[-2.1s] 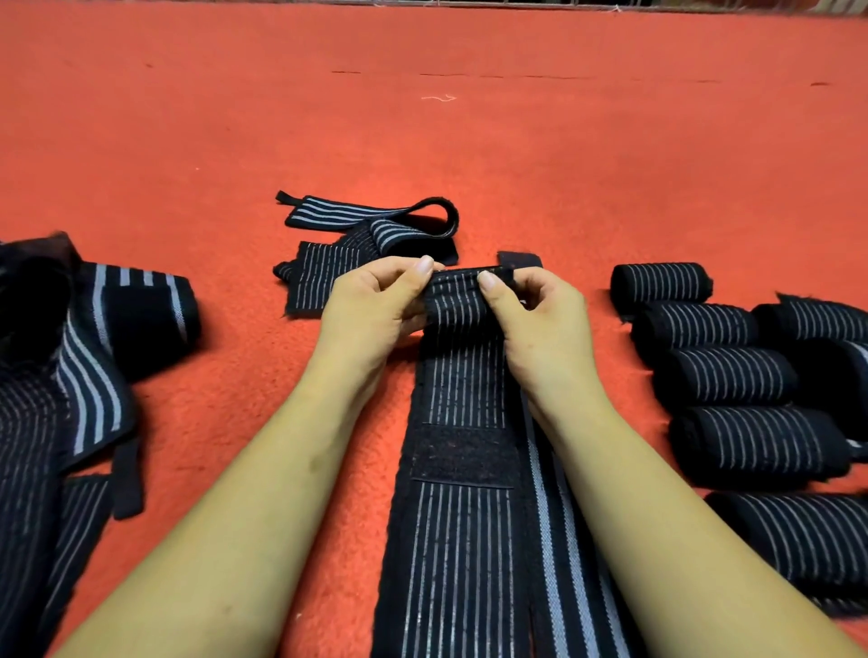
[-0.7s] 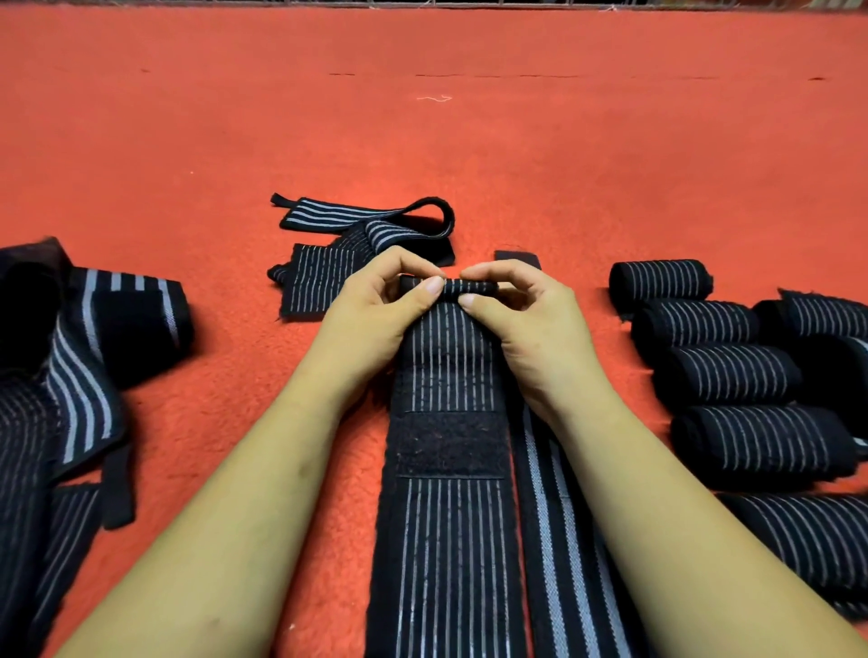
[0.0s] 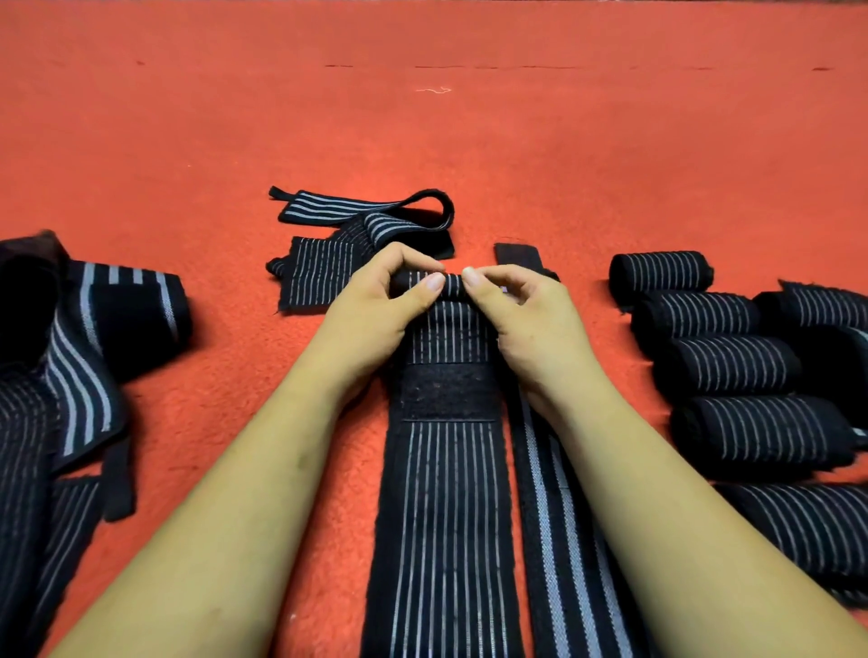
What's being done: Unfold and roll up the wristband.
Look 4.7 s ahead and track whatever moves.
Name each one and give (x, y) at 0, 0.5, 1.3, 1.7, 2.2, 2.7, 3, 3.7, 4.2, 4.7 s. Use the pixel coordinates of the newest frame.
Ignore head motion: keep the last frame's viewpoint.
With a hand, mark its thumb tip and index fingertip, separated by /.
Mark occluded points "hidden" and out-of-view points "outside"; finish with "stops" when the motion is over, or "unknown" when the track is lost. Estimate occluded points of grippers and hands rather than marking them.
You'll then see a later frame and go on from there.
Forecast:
black wristband with thin stripes: (445, 434) (443, 428) (437, 415) (444, 378) (446, 352) (452, 334) (445, 331) (453, 316) (456, 301) (455, 292)
left hand: (450, 279)/(448, 275) (448, 283)/(449, 278) (446, 261)/(446, 295) (446, 256)/(458, 277) (442, 252)/(452, 272) (450, 259)/(449, 264) (451, 265)/(446, 260) (453, 261)/(448, 268) (443, 267)/(449, 271) (449, 290)/(451, 266)
right hand: (466, 272)/(457, 278) (464, 275)/(455, 280) (453, 293)/(450, 269) (462, 291)/(466, 277) (456, 295)/(464, 271) (461, 275)/(464, 267) (460, 256)/(459, 247) (472, 255)/(465, 267) (461, 274)/(465, 272) (468, 272)/(463, 262)

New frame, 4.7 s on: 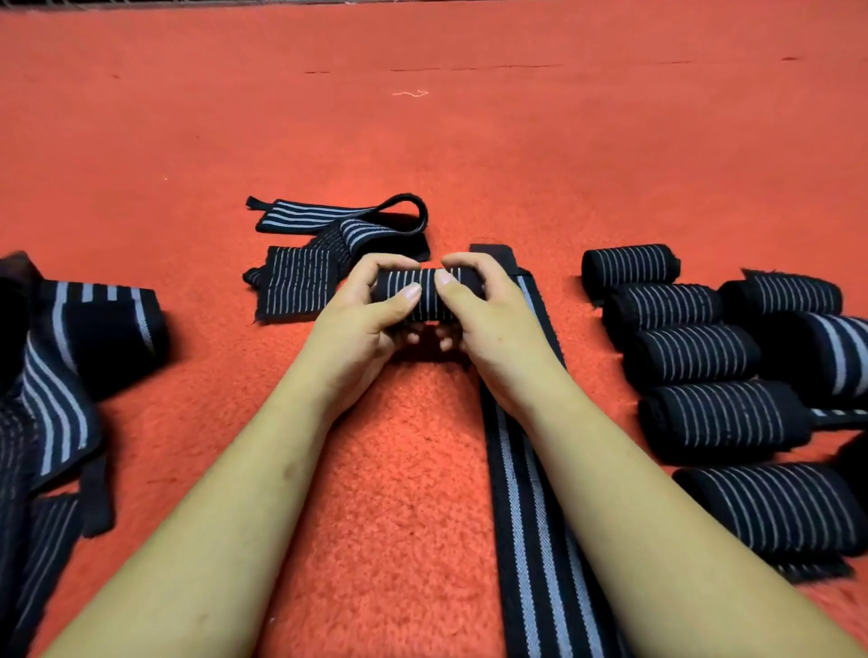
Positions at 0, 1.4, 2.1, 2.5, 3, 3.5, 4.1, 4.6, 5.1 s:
black wristband with thin stripes: (426, 294) (612, 235) stops
black wristband with thin stripes: (297, 278) (297, 278) (309, 278) (250, 280) hidden hidden hidden hidden hidden
left hand: (420, 292)/(421, 268) (465, 215)/(471, 209) (285, 271)/(294, 255) (227, 257)/(233, 231) (166, 253)/(155, 330) (147, 383)/(218, 413) (223, 380)/(293, 331) (234, 651)/(285, 378) (254, 453)/(320, 481)
right hand: (438, 273)/(433, 264) (594, 198)/(583, 207) (324, 252)/(338, 260) (302, 229)/(311, 219) (412, 323)/(455, 335) (618, 322)/(672, 317) (350, 610)/(373, 595) (511, 470)/(550, 487) (408, 585)/(426, 398)

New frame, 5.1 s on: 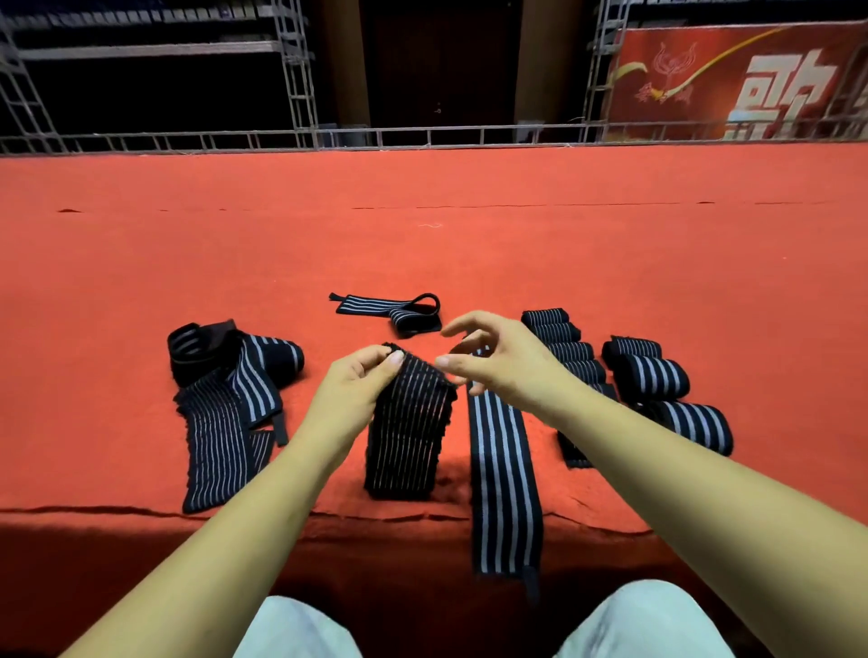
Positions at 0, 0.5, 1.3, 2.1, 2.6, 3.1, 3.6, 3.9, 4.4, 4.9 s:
black wristband with thin stripes: (410, 421) (416, 401) (420, 379) (411, 423) (376, 478) stops
black wristband with wide grey stripes: (251, 380) (251, 380) (251, 380) (251, 380) (251, 380) (249, 379) (292, 396) (300, 408) (339, 412) (323, 442)
left hand: (402, 354)/(415, 364) (405, 375)/(414, 372) (407, 422)/(423, 404) (423, 471)/(389, 433) (287, 387)/(280, 389) (243, 429)/(232, 413) (244, 430)/(230, 423) (280, 432)/(253, 384) (291, 441)/(278, 407) (288, 442)/(287, 441)
right hand: (439, 361)/(442, 338) (482, 339)/(478, 349) (485, 302)/(477, 305) (450, 337)/(446, 337) (365, 360)/(357, 362) (267, 405)/(277, 406) (378, 379)/(376, 376) (390, 393)/(397, 392) (468, 394)/(468, 389) (383, 394)/(398, 362)

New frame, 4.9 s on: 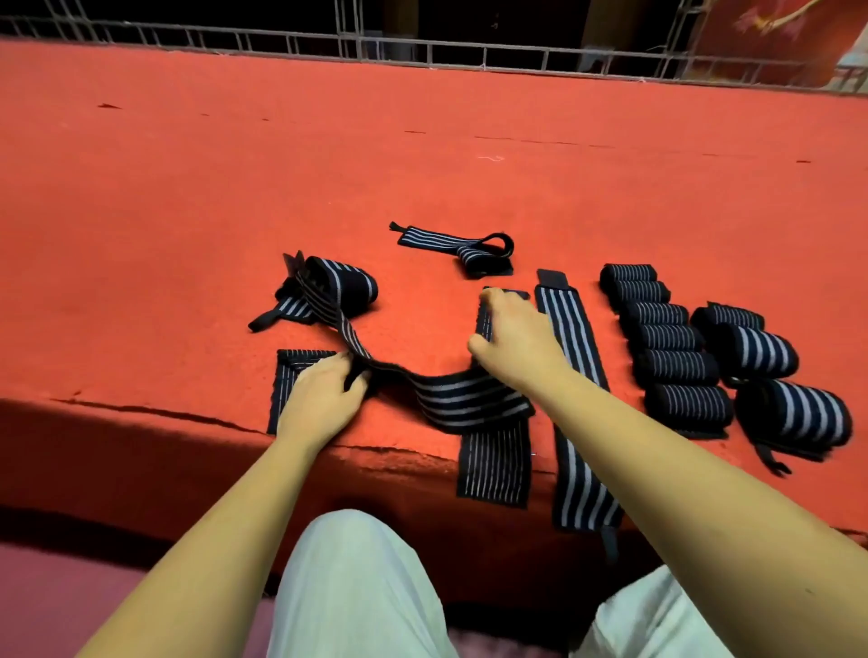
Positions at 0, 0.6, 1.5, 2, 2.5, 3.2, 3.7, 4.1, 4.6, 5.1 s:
black wristband with wide grey stripes: (400, 377) (424, 307) (528, 405) (544, 392) (601, 344) (645, 352) (604, 331) (500, 299) (460, 332) (420, 354)
left hand: (365, 373)/(361, 371) (365, 377)/(358, 352) (489, 319)/(482, 300) (533, 426)/(545, 417) (559, 501)/(569, 499) (571, 435)/(598, 443) (538, 432)/(542, 430) (390, 312)/(387, 363) (437, 334)/(468, 328) (405, 363)/(398, 353)
right hand: (471, 336)/(487, 304) (466, 303)/(485, 323) (517, 268)/(494, 312) (542, 302)/(544, 312) (665, 183)/(672, 176) (707, 221)/(711, 209) (662, 198)/(661, 189) (527, 141)/(556, 150) (454, 184)/(451, 169) (466, 247)/(471, 242)

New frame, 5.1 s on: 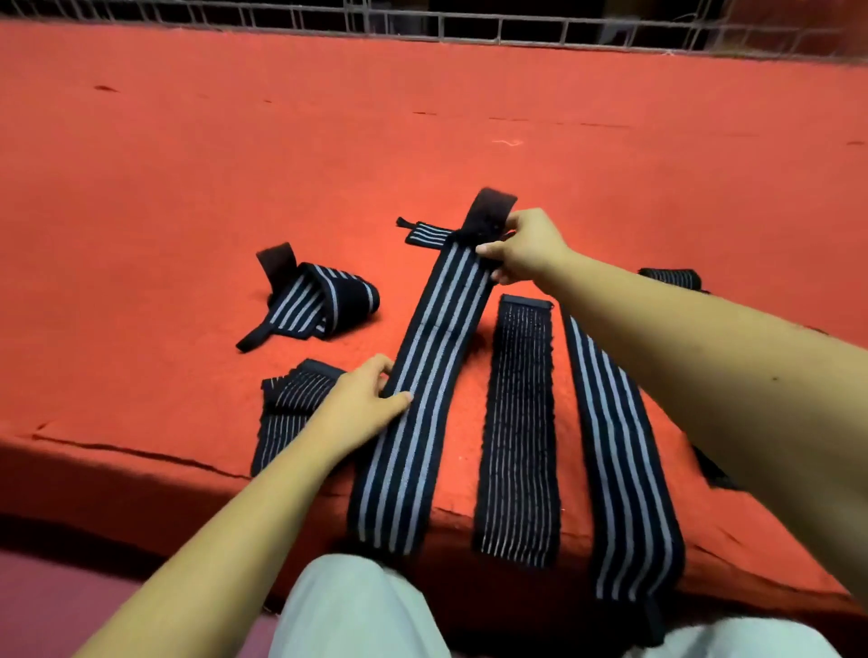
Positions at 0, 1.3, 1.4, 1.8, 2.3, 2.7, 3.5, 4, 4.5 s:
black wristband with wide grey stripes: (427, 380) (401, 431) (401, 431) (401, 431) (401, 431) (401, 431) (403, 419) (434, 486) (434, 486)
black wristband with wide grey stripes: (429, 235) (510, 172) (538, 167) outside outside (676, 223) outside (845, 264) (706, 290)
left hand: (410, 393)/(402, 381) (433, 341)/(416, 322) (422, 323)/(395, 298) (536, 211)/(475, 109) (632, 186)/(641, 161) (494, 413)/(497, 401) (456, 279)/(452, 283) (706, 87)/(679, 48) (611, 118)/(639, 102)
right hand: (481, 256)/(487, 250) (553, 152)/(556, 163) (569, 134)/(570, 143) outside (720, 33)/(733, 41) (820, 15)/(795, 28) outside (732, 54)/(725, 69) (641, 227)/(632, 92)

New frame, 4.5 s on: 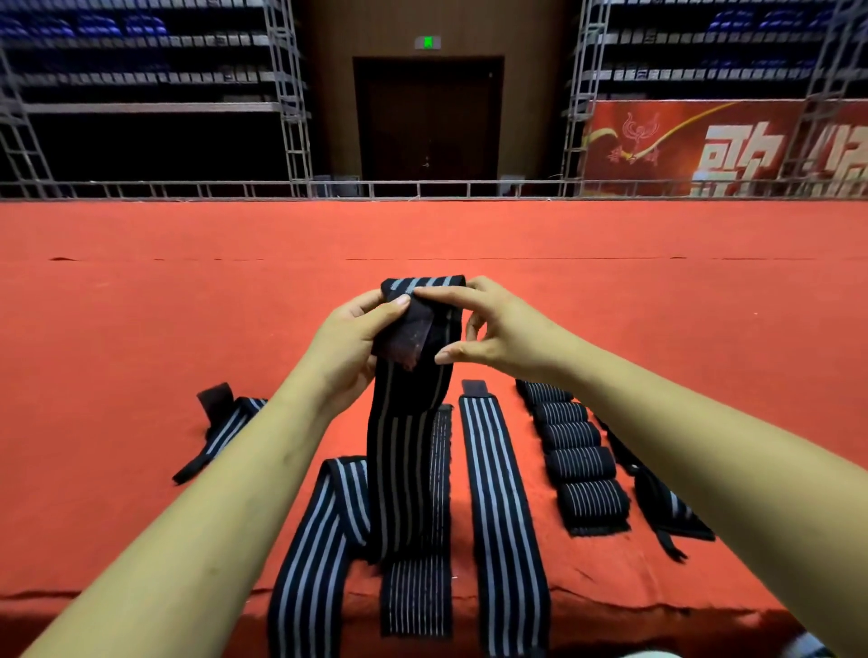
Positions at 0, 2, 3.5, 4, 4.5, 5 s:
black wristband with wide grey stripes: (410, 393) (461, 419) (427, 393) (449, 369) (496, 438) (501, 452)
left hand: (407, 301)/(422, 291) (419, 499)/(427, 496) (392, 448)/(389, 439) (370, 377)/(376, 390) (422, 448)/(426, 457) (495, 627)/(478, 641)
right hand: (436, 355)/(416, 287) (545, 289)/(541, 288) (428, 387)/(430, 378) (446, 360)/(448, 351) (529, 367)/(528, 357) (513, 326)/(513, 314)

